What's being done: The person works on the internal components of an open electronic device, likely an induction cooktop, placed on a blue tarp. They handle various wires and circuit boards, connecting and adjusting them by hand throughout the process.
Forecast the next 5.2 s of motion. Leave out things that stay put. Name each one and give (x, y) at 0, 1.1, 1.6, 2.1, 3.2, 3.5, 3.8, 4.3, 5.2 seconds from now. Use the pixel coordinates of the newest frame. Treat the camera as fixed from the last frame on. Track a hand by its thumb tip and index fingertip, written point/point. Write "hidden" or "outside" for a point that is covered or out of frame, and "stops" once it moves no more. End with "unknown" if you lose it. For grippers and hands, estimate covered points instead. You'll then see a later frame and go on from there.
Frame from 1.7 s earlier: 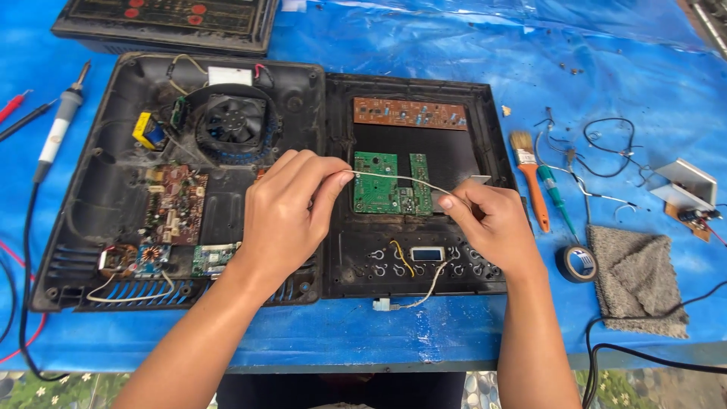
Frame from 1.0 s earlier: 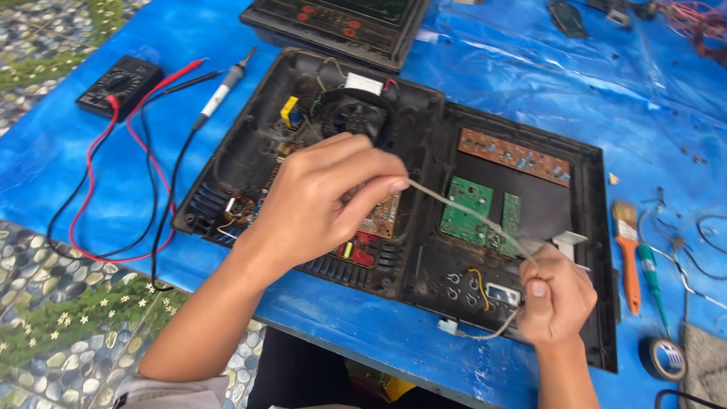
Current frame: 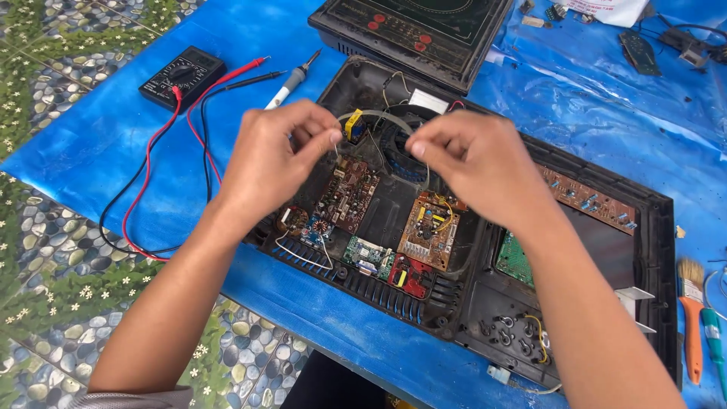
grey-white wire: (392, 118) (457, 147) (470, 157) (397, 108) (428, 169) (414, 157) (388, 154) (386, 130) (374, 96)
left hand: (341, 137)/(340, 132) (373, 95)/(362, 103) (399, 115)/(390, 121) (360, 98)/(368, 86) (345, 121)/(363, 113) (342, 121)/(361, 114) (360, 112)/(357, 114) (400, 145)/(352, 146) (367, 101)/(360, 114)
right hand: (410, 146)/(407, 151) (404, 78)/(411, 93) (413, 107)/(419, 118) (417, 98)/(428, 109) (387, 101)/(397, 107) (388, 96)/(402, 111) (398, 120)/(386, 127) (385, 91)/(378, 112) (386, 102)/(384, 106)

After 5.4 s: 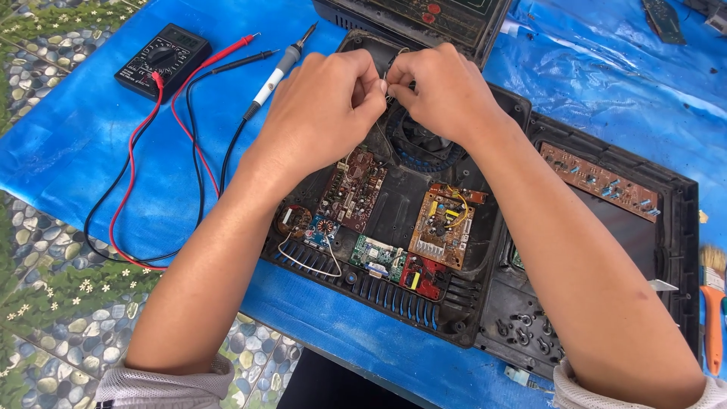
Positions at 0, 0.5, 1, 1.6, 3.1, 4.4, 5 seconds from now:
grey-white wire: (384, 85) (399, 102) (400, 112) (400, 118) (382, 120) (386, 136) (393, 121)
left hand: (379, 87)/(373, 102) (389, 110)/(376, 130) (392, 116)/(379, 137) (400, 119)/(383, 139) (368, 126)/(372, 141) (367, 148)/(377, 159) (376, 131)/(380, 144)
right hand: (396, 86)/(394, 93) (412, 124)/(413, 127) (409, 130)/(409, 130) (413, 116)/(419, 127) (397, 122)/(399, 125) (398, 129)/(397, 130) (407, 120)/(400, 116)

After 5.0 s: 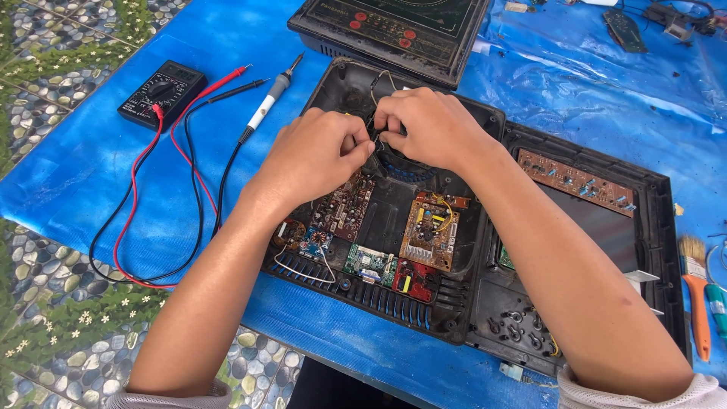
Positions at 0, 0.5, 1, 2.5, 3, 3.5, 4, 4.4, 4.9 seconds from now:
grey-white wire: (376, 137) (382, 129) (382, 126) (383, 128) (382, 129) (385, 137) (384, 136) (379, 133) (359, 159)
left hand: (361, 147)/(365, 159) (365, 132)/(370, 147) (366, 128)/(371, 143) (370, 130)/(373, 147) (370, 131)/(373, 148) (372, 130)/(376, 147) (370, 131)/(372, 147) (362, 140)/(365, 154) (337, 165)/(342, 181)
right hand: (390, 136)/(383, 133) (405, 158)/(404, 133) (397, 164)/(392, 132) (388, 150)/(387, 141) (388, 153)/(386, 147) (383, 151)/(387, 152) (383, 151)/(389, 154) (405, 155)/(398, 137) (405, 157)/(400, 147)

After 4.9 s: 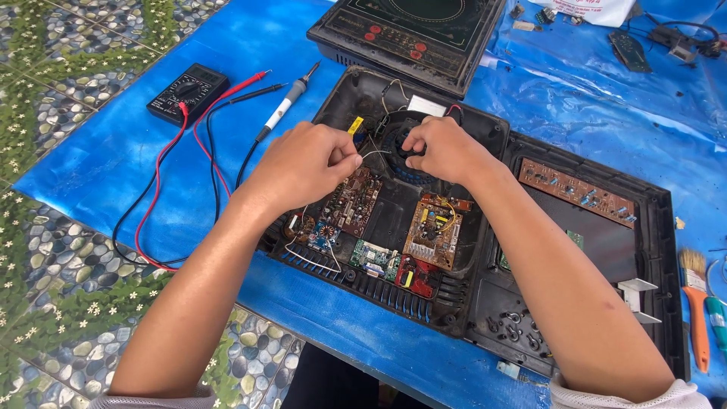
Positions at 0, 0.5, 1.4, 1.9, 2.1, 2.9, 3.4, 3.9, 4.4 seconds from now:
grey-white wire: (368, 155) (361, 160) (356, 164) (349, 172) (349, 179) (337, 200) (332, 191) (323, 197) (331, 207)
left hand: (347, 159)/(352, 174) (335, 171)/(350, 173) (334, 177)/(341, 180) (334, 181)/(341, 187) (332, 185)/(338, 191) (248, 237)/(257, 229) (326, 261)/(301, 216) (345, 290)/(295, 179) (328, 280)/(290, 197)
right hand: (412, 160)/(407, 150) (413, 162)/(415, 151) (380, 140)/(372, 140) (358, 172)/(356, 175) (360, 175)/(358, 178) (346, 201)/(348, 202) (339, 184)/(341, 186) (328, 193)/(332, 190) (337, 207)/(339, 203)

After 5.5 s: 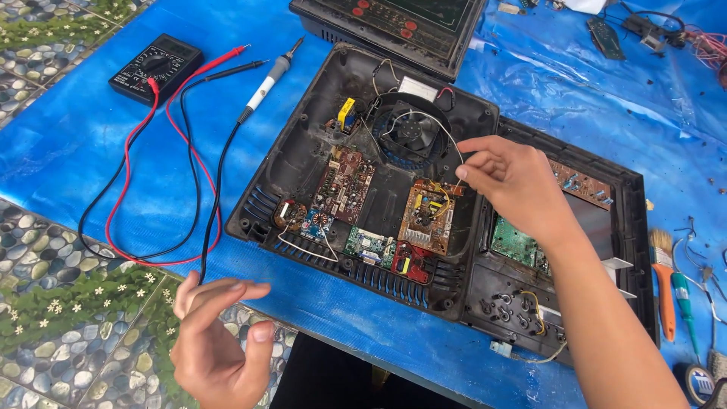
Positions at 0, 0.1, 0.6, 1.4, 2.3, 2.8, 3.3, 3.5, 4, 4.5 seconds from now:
grey-white wire: (438, 123) (436, 121) (438, 118) (442, 118) (431, 126) (429, 130) (414, 150) (412, 145) stops
left hand: (264, 319)/(245, 295) (263, 319)/(248, 294) (312, 280)/(306, 260) (422, 174)/(426, 175) (412, 197)/(412, 194) (412, 196)/(413, 194) (413, 198)/(412, 190) (412, 199)/(412, 191) (412, 200)/(412, 186) (419, 197)/(406, 186)
right hand: (460, 172)/(456, 154) (459, 161)/(459, 157) (454, 159)/(456, 156) (467, 160)/(461, 156) (441, 176)/(441, 172) (442, 175)/(442, 170) (441, 180)/(441, 174) (437, 191)/(433, 183) (438, 195)/(443, 196) (439, 192)/(441, 191)

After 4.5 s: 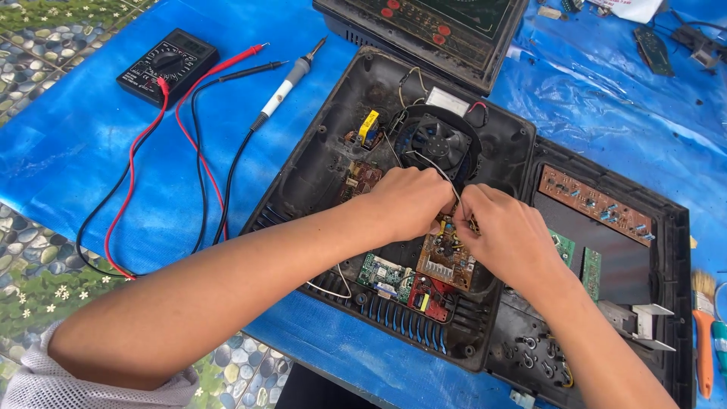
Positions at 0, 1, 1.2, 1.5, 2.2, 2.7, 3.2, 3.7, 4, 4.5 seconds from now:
grey-white wire: (435, 166) (456, 151) (457, 152) (457, 150) (447, 144) (437, 144) (444, 146) (433, 160) (429, 170) (439, 168)
left hand: (442, 225)/(428, 213) (436, 228)/(438, 211) (435, 227)/(439, 210) (435, 228)/(437, 213) (445, 237)/(436, 210) stops
right hand: (465, 223)/(469, 223) (464, 210)/(461, 179) (464, 207)/(460, 180) (463, 204)/(459, 176) (458, 196)/(452, 162) (450, 195)/(440, 164) (453, 195)/(451, 176) (458, 202)/(454, 195) (463, 207)/(451, 200) (463, 212)/(463, 226)

